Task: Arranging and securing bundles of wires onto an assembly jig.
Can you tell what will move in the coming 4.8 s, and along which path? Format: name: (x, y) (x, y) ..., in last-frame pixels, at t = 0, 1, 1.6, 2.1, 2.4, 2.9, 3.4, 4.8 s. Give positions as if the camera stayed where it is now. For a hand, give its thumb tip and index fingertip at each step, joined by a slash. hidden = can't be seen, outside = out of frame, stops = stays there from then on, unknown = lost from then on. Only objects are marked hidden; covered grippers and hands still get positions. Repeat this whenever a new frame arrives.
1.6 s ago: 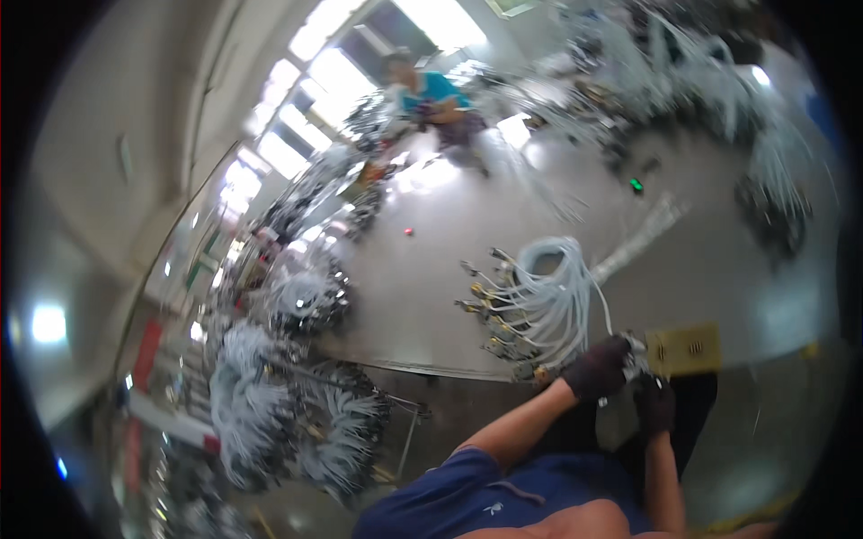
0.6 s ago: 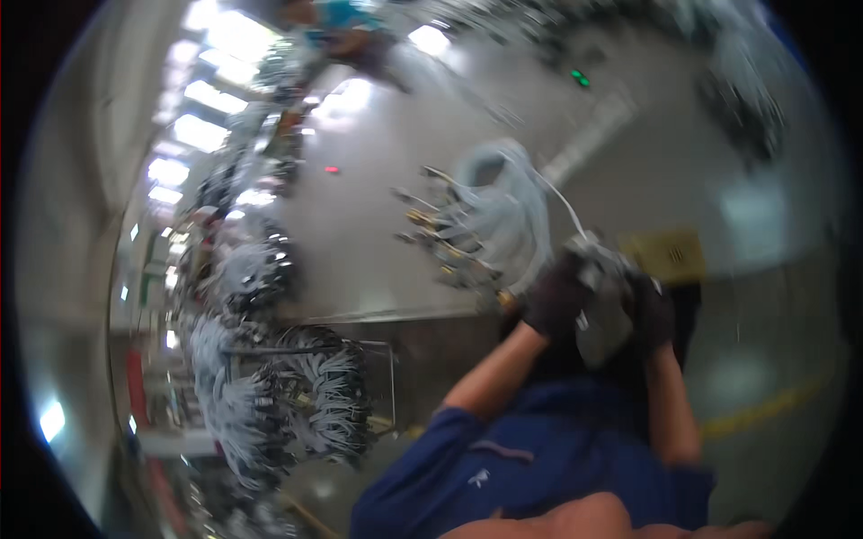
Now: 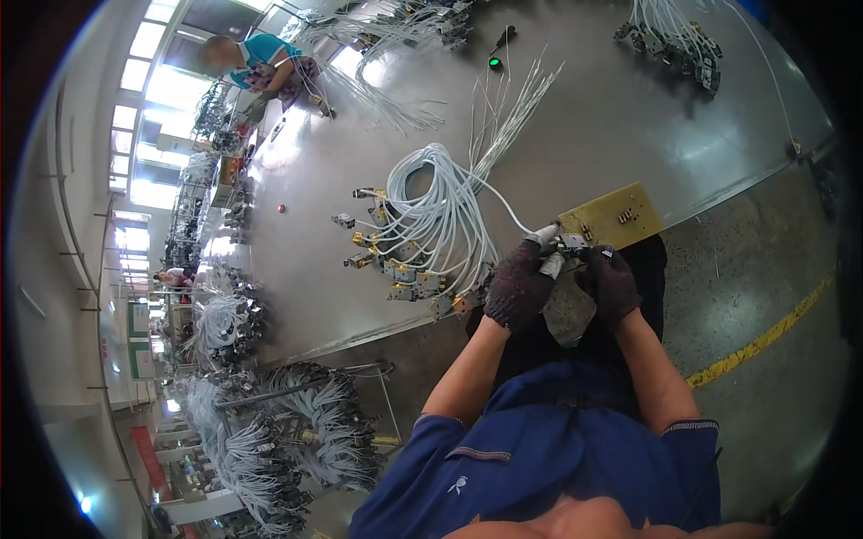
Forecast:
metal thermostat with white-sleeved tube: (568, 247) (560, 217) (571, 225) (566, 245) (561, 250) (561, 234) (561, 239) (582, 240)
small metal adjusting tool: (588, 240) (589, 216) (599, 240) (607, 258) (610, 268) (600, 280) (583, 293) (595, 290)
left hand: (555, 259)/(552, 232) (561, 213)/(559, 199) (570, 242)/(572, 207) (577, 254)/(567, 219) (563, 261)/(559, 225) (560, 244)/(568, 214) (562, 256)/(561, 222) (561, 239)/(591, 231)
right hand: (589, 253)/(587, 255) (581, 217)/(597, 214) (577, 228)/(590, 212) (575, 262)/(571, 238) (593, 275)/(588, 267) (586, 278)/(581, 280) (574, 293)/(570, 281) (591, 294)/(592, 284)

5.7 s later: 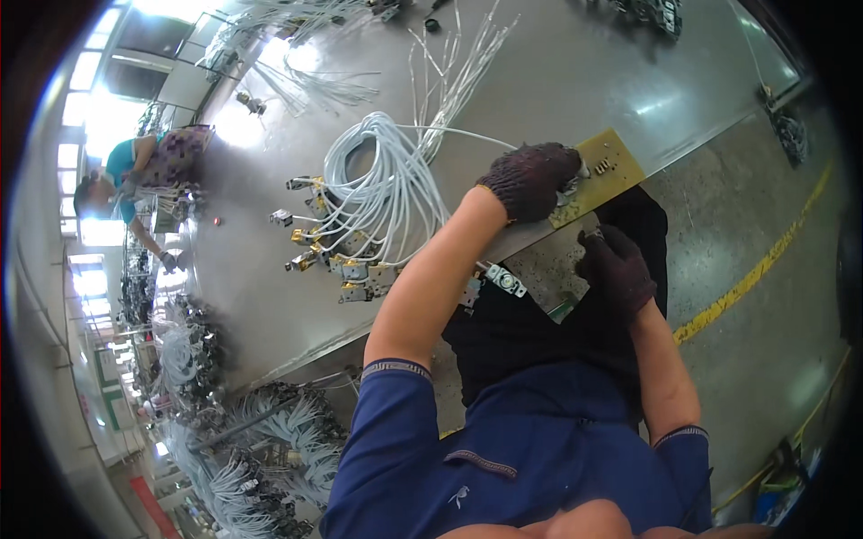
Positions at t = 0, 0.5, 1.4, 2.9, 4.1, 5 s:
small metal adjusting tool: (592, 229) (574, 207) (574, 206) hidden (575, 200) hidden
left hand: (552, 189)/(574, 171) (543, 201)/(574, 179) (544, 203)/(576, 178) (564, 206)/(572, 177) (561, 208)/(570, 176) (555, 207)/(572, 178)
right hand: (588, 238)/(580, 236) (576, 210)/(566, 212) (576, 206)/(561, 212) (578, 213)/(584, 215) (565, 234)/(567, 214) (573, 207)/(570, 201)

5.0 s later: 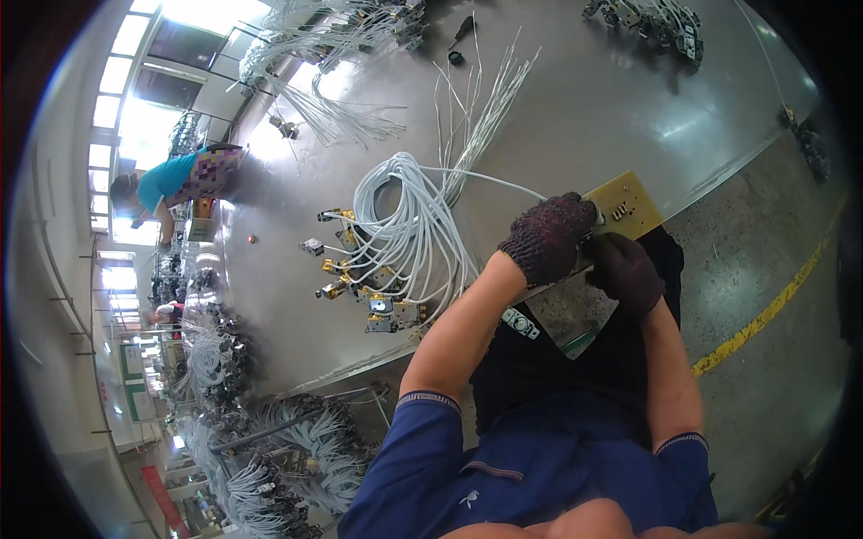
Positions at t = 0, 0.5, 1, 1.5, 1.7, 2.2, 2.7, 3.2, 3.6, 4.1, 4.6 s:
metal thermostat with white-sleeved tube: (588, 234) (587, 237) (589, 234) (590, 233) (589, 235) (587, 237) (585, 238) (582, 238) (582, 238) (583, 237) (587, 212)
left hand: (573, 250)/(591, 220) (573, 244)/(587, 220) (571, 248)/(592, 219) (573, 252)/(592, 219) (575, 256)/(594, 219) (576, 267)/(593, 220) (577, 266)/(590, 220) (567, 250)/(590, 219) (567, 254)/(590, 219) (565, 244)/(588, 220) (579, 225)/(588, 173)
right hand: (589, 253)/(587, 245) (593, 254)/(597, 240) (592, 254)/(594, 242) (585, 254)/(591, 244) (588, 251)/(586, 250) (575, 273)/(580, 250) (571, 275)/(578, 250) (582, 246)/(580, 249) (585, 243)/(576, 250) (583, 246)/(577, 246) (565, 276)/(557, 249)

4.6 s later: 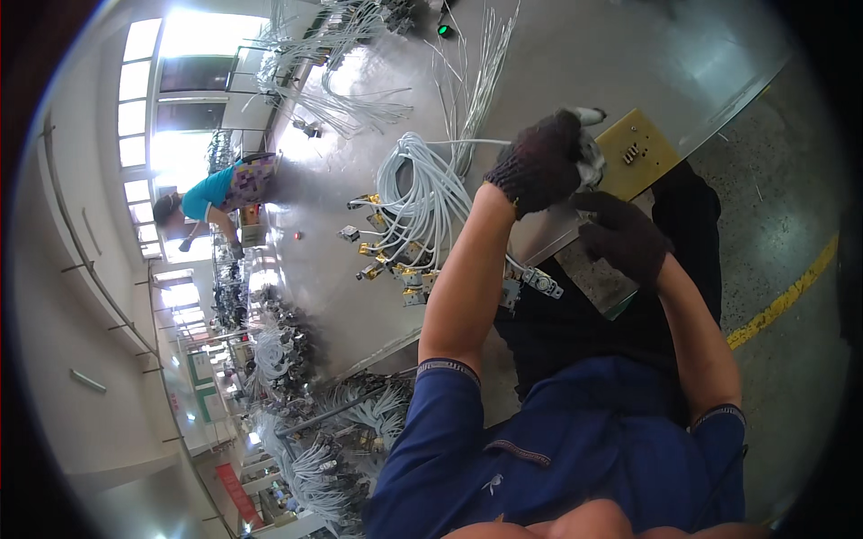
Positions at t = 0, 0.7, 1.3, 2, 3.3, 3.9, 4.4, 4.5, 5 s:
metal thermostat with white-sleeved tube: (589, 159) (596, 131) stops
metal thermostat with white-sleeved tube: (542, 282) (540, 263) (576, 192) (546, 175) (558, 189) (557, 190) (567, 192) stops
left hand: (591, 175)/(591, 119) (547, 268)/(536, 237) (578, 209)/(560, 187) (546, 171)/(530, 136) (564, 189)/(544, 167) (554, 198)/(543, 160) (570, 213)/(558, 175) (572, 214)/(560, 174) (556, 211)/(565, 175)
right hand: (585, 230)/(575, 203) (609, 153)/(602, 129) (622, 236)/(613, 229) (617, 237)/(602, 223) (608, 237)/(601, 232) (608, 239)/(601, 236) stops

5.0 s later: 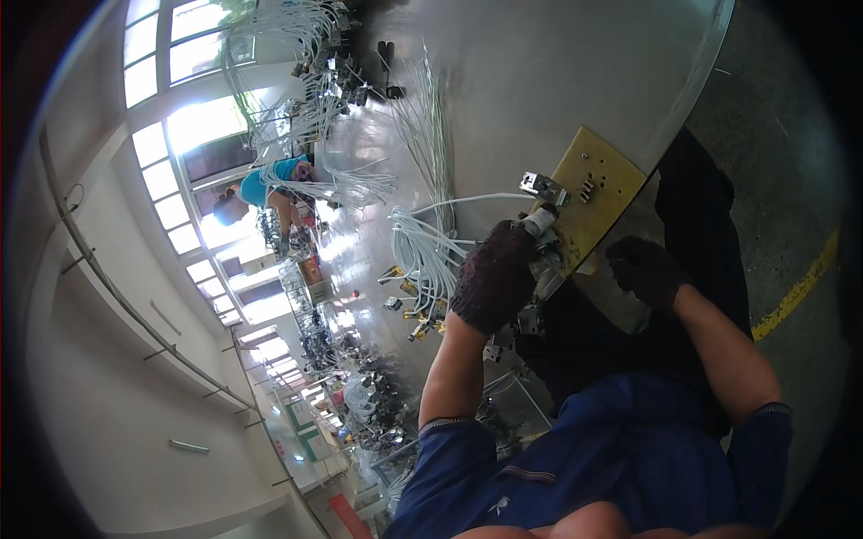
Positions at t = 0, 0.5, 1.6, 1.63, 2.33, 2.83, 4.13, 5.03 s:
small metal adjusting tool: hidden (618, 252) (574, 242) (574, 242) hidden hidden hidden hidden
left hand: (541, 259)/(541, 220) (541, 250)/(548, 213) (552, 236)/(553, 214) (552, 236)/(552, 213) (559, 236)/(552, 216) (562, 231)/(557, 212) (574, 217)/(571, 207) (560, 233)/(557, 210)
right hand: (615, 263)/(610, 259) (620, 261)/(612, 248) (569, 253)/(570, 238) (569, 253)/(570, 238) (568, 250)/(574, 235) (569, 247)/(576, 234) (587, 244)/(587, 244) (573, 248)/(579, 236)

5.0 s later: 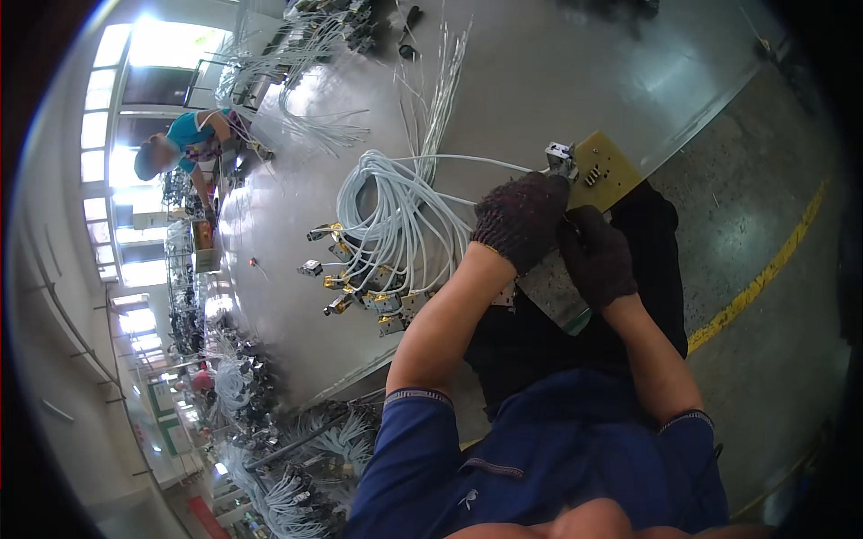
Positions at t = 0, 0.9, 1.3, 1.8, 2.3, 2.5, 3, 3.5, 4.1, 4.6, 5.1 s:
metal thermostat with white-sleeved tube: hidden (540, 212) (537, 221) (523, 237) (529, 238) (532, 239) (520, 255) (526, 248) (559, 210) (569, 211) (568, 214)
small metal adjusting tool: hidden (599, 252) (592, 251) (590, 257) (595, 260) hidden hidden hidden (597, 240) (584, 219) (586, 220)
left hand: (549, 211)/(551, 192) (540, 236)/(533, 179) (538, 243)/(542, 189) (532, 254)/(525, 210) (539, 253)/(532, 210) (540, 259)/(536, 212) (534, 270)/(516, 233) (528, 267)/(526, 214) (553, 223)/(550, 180) (561, 217)/(557, 177) (554, 219)/(559, 189)
right hand: (561, 227)/(565, 219) (598, 254)/(595, 248) (595, 253)/(588, 249) (596, 263)/(588, 256) (598, 264)/(590, 256) (600, 266)/(591, 251) (604, 286)/(595, 276) (604, 280)/(600, 274) (598, 252)/(593, 246) (580, 229)/(582, 216) (583, 230)/(585, 210)

